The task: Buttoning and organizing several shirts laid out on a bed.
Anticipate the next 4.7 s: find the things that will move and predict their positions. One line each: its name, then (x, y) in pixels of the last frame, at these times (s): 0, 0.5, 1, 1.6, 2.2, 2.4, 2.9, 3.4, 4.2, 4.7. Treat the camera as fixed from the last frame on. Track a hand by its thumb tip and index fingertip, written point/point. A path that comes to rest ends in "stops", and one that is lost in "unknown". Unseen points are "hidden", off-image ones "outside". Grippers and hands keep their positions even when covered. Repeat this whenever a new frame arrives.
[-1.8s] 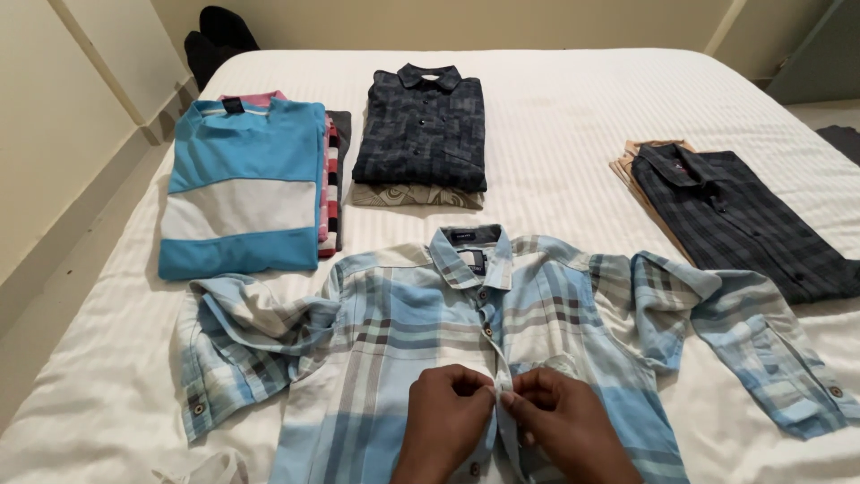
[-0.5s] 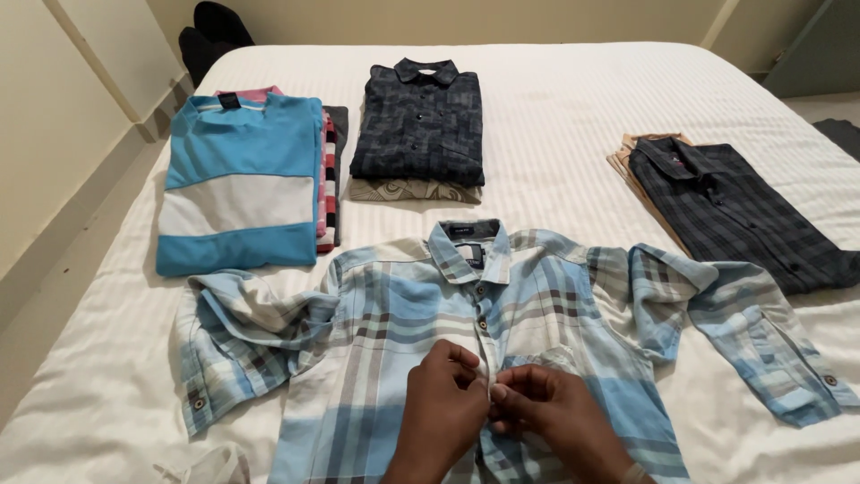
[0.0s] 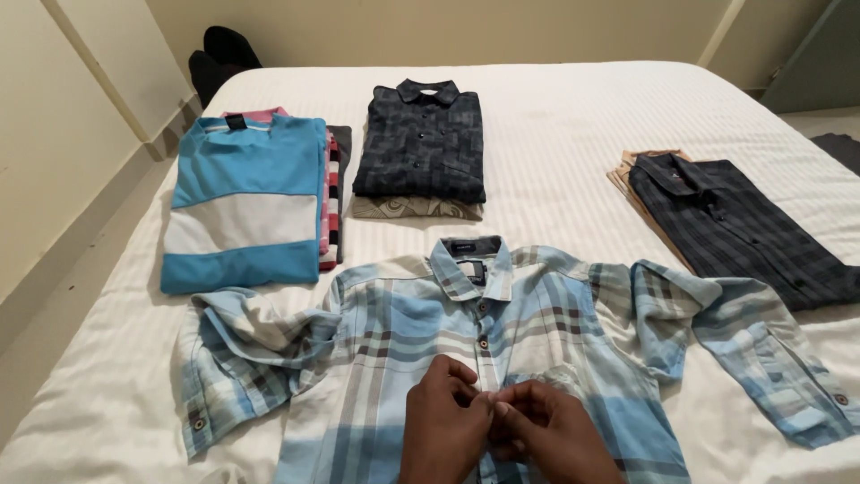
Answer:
light blue and white plaid shirt: (486, 383) (494, 387) (487, 358) (478, 371) stops
left hand: (489, 392)/(469, 383) (498, 401)/(483, 386) (402, 284)/(355, 250) (454, 386)/(439, 368) (463, 436)/(453, 432) (492, 462)/(463, 452) (486, 450)/(477, 462) (498, 446)/(479, 456) (502, 431)/(481, 461) (499, 431)/(483, 443)
right hand: (503, 406)/(496, 404) (516, 402)/(504, 411) (589, 258)/(619, 228) (539, 404)/(526, 381) (493, 446)/(512, 433) (509, 433)/(516, 440) (513, 440)/(503, 446) (511, 437)/(503, 445) (501, 455)/(492, 436) (504, 444)/(496, 432)

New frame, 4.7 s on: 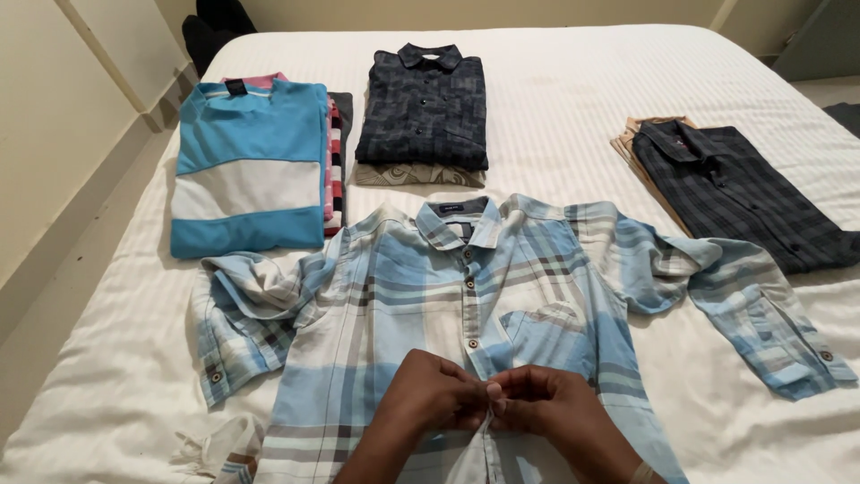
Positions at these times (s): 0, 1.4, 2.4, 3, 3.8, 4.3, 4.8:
light blue and white plaid shirt: (473, 336) (474, 339) (471, 334) (470, 336) (474, 339) (471, 328) (485, 270)
left hand: (495, 389)/(480, 401) (493, 390)/(475, 376) (491, 402)/(475, 371) (496, 394)/(471, 367) (462, 361)/(455, 333) (369, 241)/(351, 227) (404, 178)/(380, 144)
right hand: (500, 401)/(493, 391) (497, 394)/(501, 409) (500, 397)/(506, 412) (496, 396)/(500, 411) (525, 369)/(522, 378) (596, 224)/(609, 225) (610, 171)/(632, 128)

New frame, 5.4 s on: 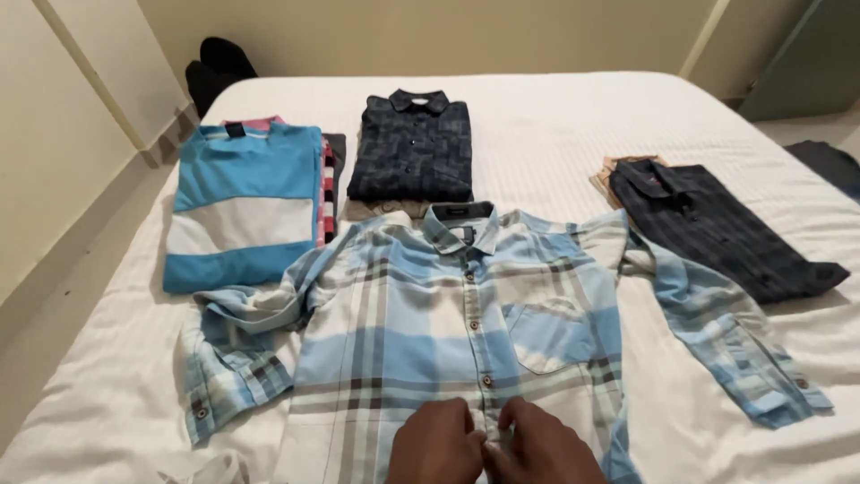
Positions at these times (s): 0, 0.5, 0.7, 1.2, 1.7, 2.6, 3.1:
light blue and white plaid shirt: (474, 325) (475, 325) (474, 334) (479, 332) (482, 335) (484, 340) (478, 338)
left hand: (474, 439)/(460, 438) (505, 471)/(482, 444) (512, 467)/(492, 461) (499, 439)/(488, 439) (498, 458)/(492, 454) (509, 458)/(511, 454) (511, 443)/(495, 443)
right hand: (490, 449)/(511, 428) (520, 443)/(526, 403) outside/(527, 405) (531, 446)/(540, 386) (540, 456)/(540, 410) (522, 456)/(523, 468) (518, 448)/(518, 460)

